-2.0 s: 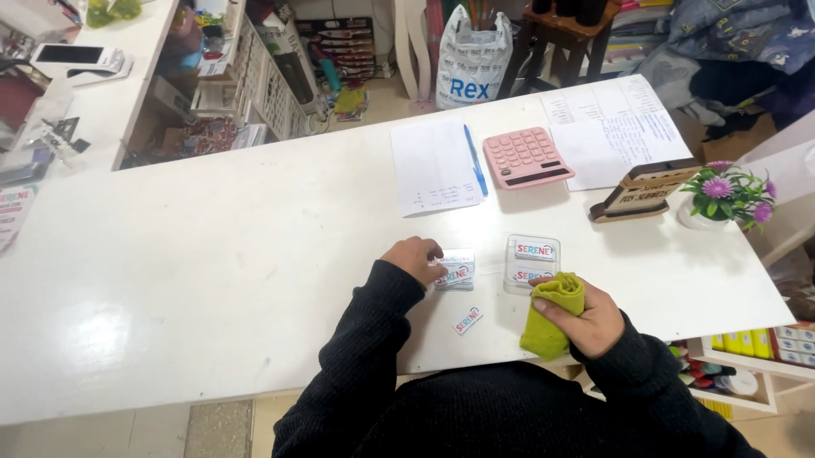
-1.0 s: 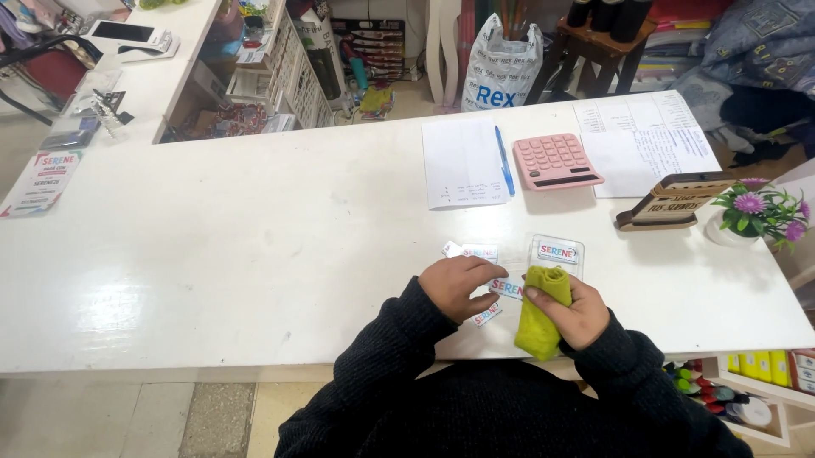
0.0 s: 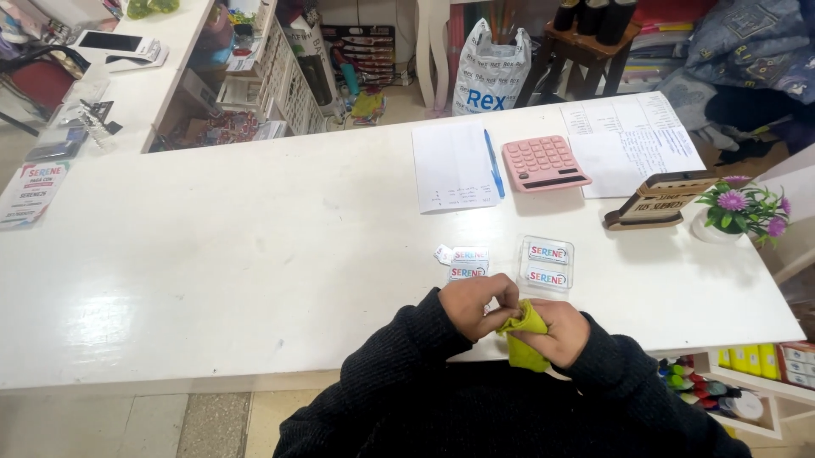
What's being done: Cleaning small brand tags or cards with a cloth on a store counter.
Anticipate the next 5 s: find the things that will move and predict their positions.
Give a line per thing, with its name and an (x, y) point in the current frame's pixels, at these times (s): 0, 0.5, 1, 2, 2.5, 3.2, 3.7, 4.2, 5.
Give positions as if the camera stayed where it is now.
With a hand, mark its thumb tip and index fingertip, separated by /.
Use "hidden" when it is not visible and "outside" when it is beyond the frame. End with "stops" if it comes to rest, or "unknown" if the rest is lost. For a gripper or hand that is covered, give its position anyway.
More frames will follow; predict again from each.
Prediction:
green cloth: (527, 335) (565, 331) (574, 326) (565, 333) (532, 333) (547, 316) (543, 325) (577, 333) (579, 341)
Serene brand tag: (518, 265) (539, 245) (549, 247) stops
Serene brand tag: hidden hidden hidden hidden (467, 268) (515, 289) (531, 272) (547, 254) (543, 269)
left hand: (515, 313)/(510, 301) (518, 243)/(520, 234) (535, 239)/(535, 230) (503, 225)/(500, 221) (449, 278)/(451, 260) (498, 291)/(505, 273) (518, 311)/(525, 305) (522, 251)/(526, 244) (536, 260)/(537, 261)
right hand: (517, 331)/(515, 331) (547, 320)/(552, 321) (562, 320)/(560, 310) (548, 330)/(545, 316) (514, 336)/(511, 311) (529, 299)/(533, 299) (520, 328)/(522, 298) (562, 318)/(573, 323) (563, 332)/(565, 322)

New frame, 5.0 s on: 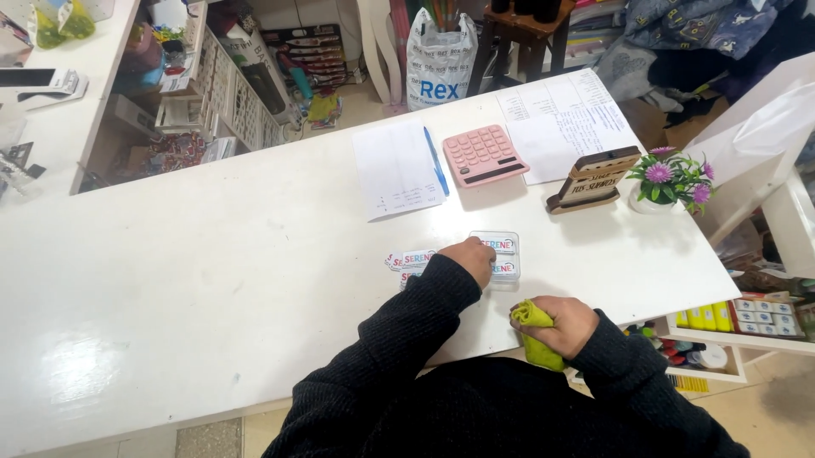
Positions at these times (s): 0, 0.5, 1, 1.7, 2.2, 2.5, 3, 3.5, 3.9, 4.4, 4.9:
green cloth: (537, 335) (532, 330) (507, 329) (501, 331) (500, 331) (499, 331) (500, 333) (498, 325) (506, 323) (509, 342) (525, 339)
Serene brand tag: hidden hidden hidden (422, 274) (425, 272) (426, 272) (426, 274) (459, 307) (474, 301) (491, 273) (506, 247)
left hand: (487, 260)/(490, 259) (487, 264)/(498, 263) (433, 320)/(420, 301) (411, 284)/(410, 266) (416, 289)/(416, 271) (420, 292)/(422, 274) (421, 289)/(422, 279) (461, 315)/(463, 306) (457, 298)/(460, 291) (491, 326)/(487, 324) (492, 247)/(486, 241)
right hand: (522, 328)/(523, 317) (516, 323)/(516, 309) (491, 331)/(496, 310) (484, 335)/(490, 311) (483, 335)/(490, 310) (481, 336)/(487, 311) (481, 336)/(488, 313) (479, 323)/(482, 305) (490, 318)/(495, 307) (493, 339)/(496, 332) (511, 328)/(518, 325)

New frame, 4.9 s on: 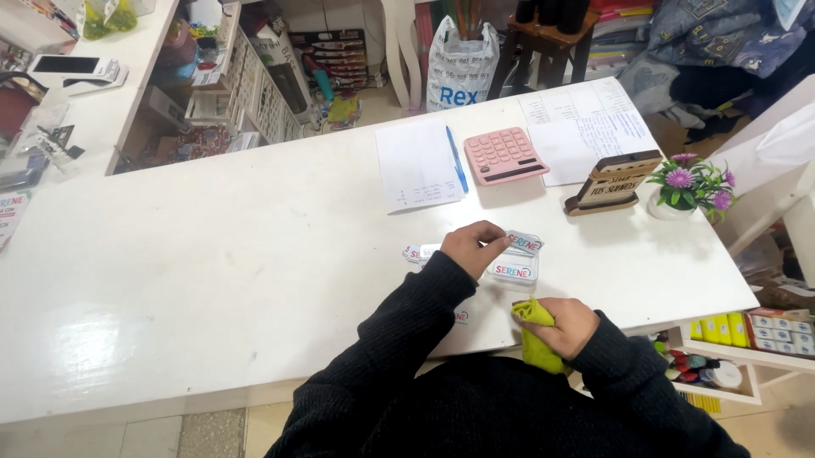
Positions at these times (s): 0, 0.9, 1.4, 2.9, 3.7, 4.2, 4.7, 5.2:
green cloth: (537, 335) (540, 336) (524, 332) (531, 333) (540, 322) (551, 298) (539, 305) (542, 323)
Serene brand tag: hidden hidden hidden (488, 253) (513, 254) (513, 273) (510, 285) (512, 254)
Serene brand tag: hidden hidden hidden hidden hidden (499, 280) (478, 306) (478, 306)
left hand: (508, 242)/(503, 237) (501, 246)/(500, 245) (435, 240)/(433, 235) (475, 248)/(473, 239) (496, 247)/(503, 241) (489, 270)/(488, 260) (500, 284)/(505, 280) (495, 252)/(497, 241)
right hand: (524, 323)/(531, 320) (527, 332)/(530, 321) (507, 332)/(510, 316) (524, 322)/(536, 324) (530, 315)/(533, 304) (535, 284)/(543, 277) (522, 300)/(527, 283) (532, 313)/(534, 297)

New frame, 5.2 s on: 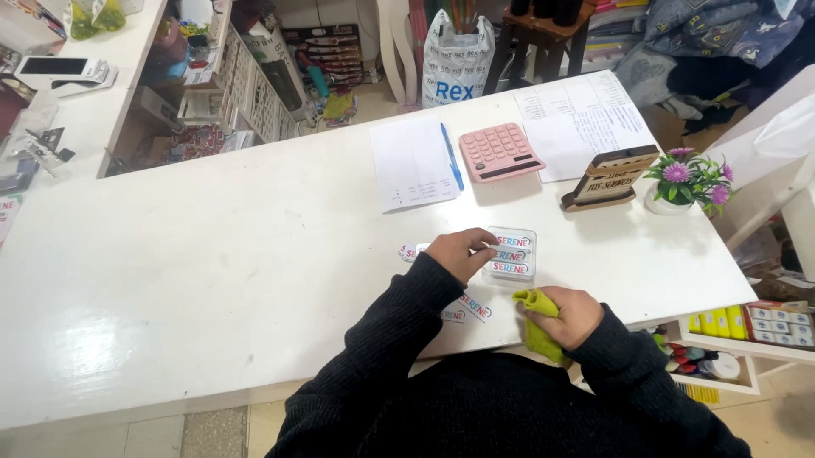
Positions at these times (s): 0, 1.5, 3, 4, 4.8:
green cloth: (540, 323) (515, 323) (544, 327) (500, 326) (499, 306)
Serene brand tag: (474, 307) (474, 304) (510, 240) (505, 245) (505, 245)
Serene brand tag: hidden hidden hidden (433, 269) (461, 281)
left hand: (491, 253)/(493, 242) (464, 304)/(464, 292) (482, 245)/(490, 238) (423, 278)/(423, 259) (450, 284)/(458, 279)
right hand: (529, 314)/(532, 298) (501, 322)/(501, 298) (526, 321)/(526, 307) (484, 324)/(487, 307) (481, 289)/(482, 271)

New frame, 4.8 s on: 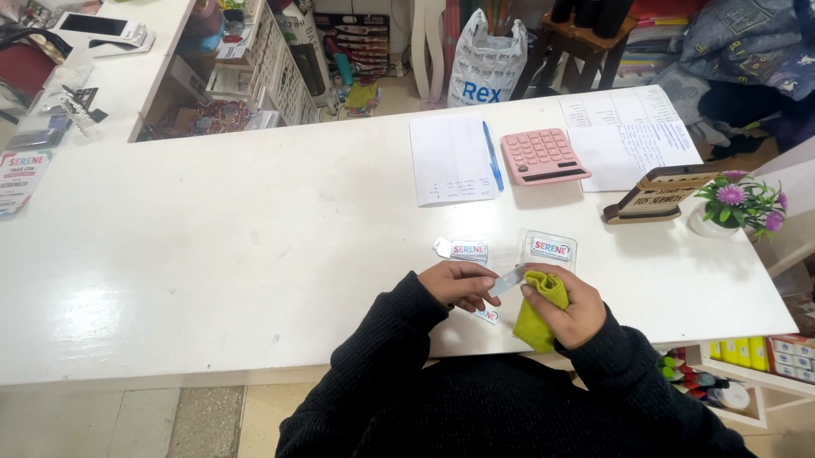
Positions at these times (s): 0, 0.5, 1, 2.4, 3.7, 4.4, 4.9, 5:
green cloth: (540, 310) (547, 316) (535, 336) (571, 339) (525, 331) stops
Serene brand tag: (507, 281) (514, 285) hidden (557, 249) stops
left hand: (492, 283)/(497, 280) (497, 284)/(499, 263) (523, 319)/(531, 309) (540, 245)/(541, 241) (451, 273)/(452, 254) (460, 273)/(457, 248) (457, 261)/(456, 255) (455, 257)/(458, 251)
right hand: (522, 292)/(525, 273) (541, 298)/(533, 289) (511, 337)/(516, 310) (554, 334)/(557, 326) (506, 329)/(506, 307) (509, 316)/(515, 297) stops

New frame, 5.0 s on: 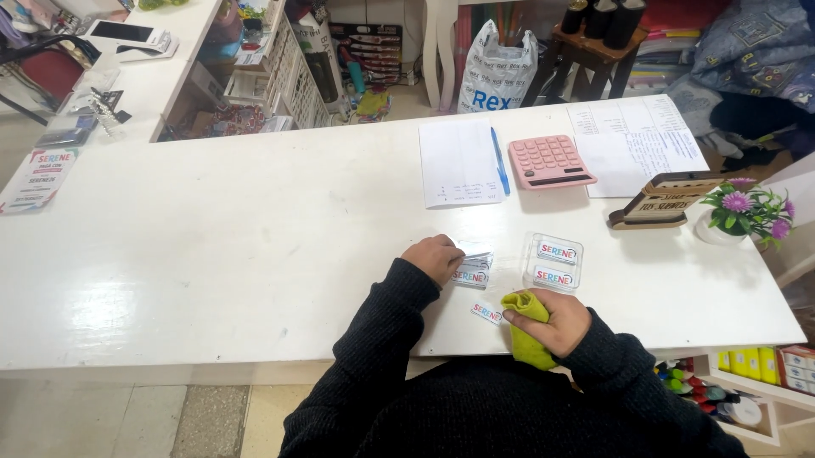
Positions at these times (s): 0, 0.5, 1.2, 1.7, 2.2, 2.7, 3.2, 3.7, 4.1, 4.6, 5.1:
green cloth: (528, 328) (536, 319) (554, 334) (561, 316) (536, 325) (546, 334) (596, 323) (633, 325) (638, 320) (623, 317) (571, 314)
Serene brand tag: (474, 261) (511, 275) (533, 293) (533, 284) (520, 284) (530, 276) (540, 269) (555, 273) (556, 279) (564, 276) hidden
left hand: (458, 259)/(461, 254) (494, 269)/(511, 263) (535, 300)/(536, 286) (512, 274)/(515, 266) (504, 291)/(508, 286) (516, 306)/(514, 305) (520, 267)/(527, 251) (541, 265)/(544, 260) (543, 272)/(542, 268) (505, 236)/(504, 229) (460, 278)/(461, 262)
right hand: (511, 318)/(515, 300) (518, 289)/(518, 283) (533, 316)/(537, 305) (547, 296)/(552, 283) (516, 311)/(528, 266) (526, 314)/(527, 306) (585, 295)/(582, 298) (616, 300)/(614, 298) (622, 297)/(620, 292) (599, 302)/(604, 281) (551, 301)/(554, 284)

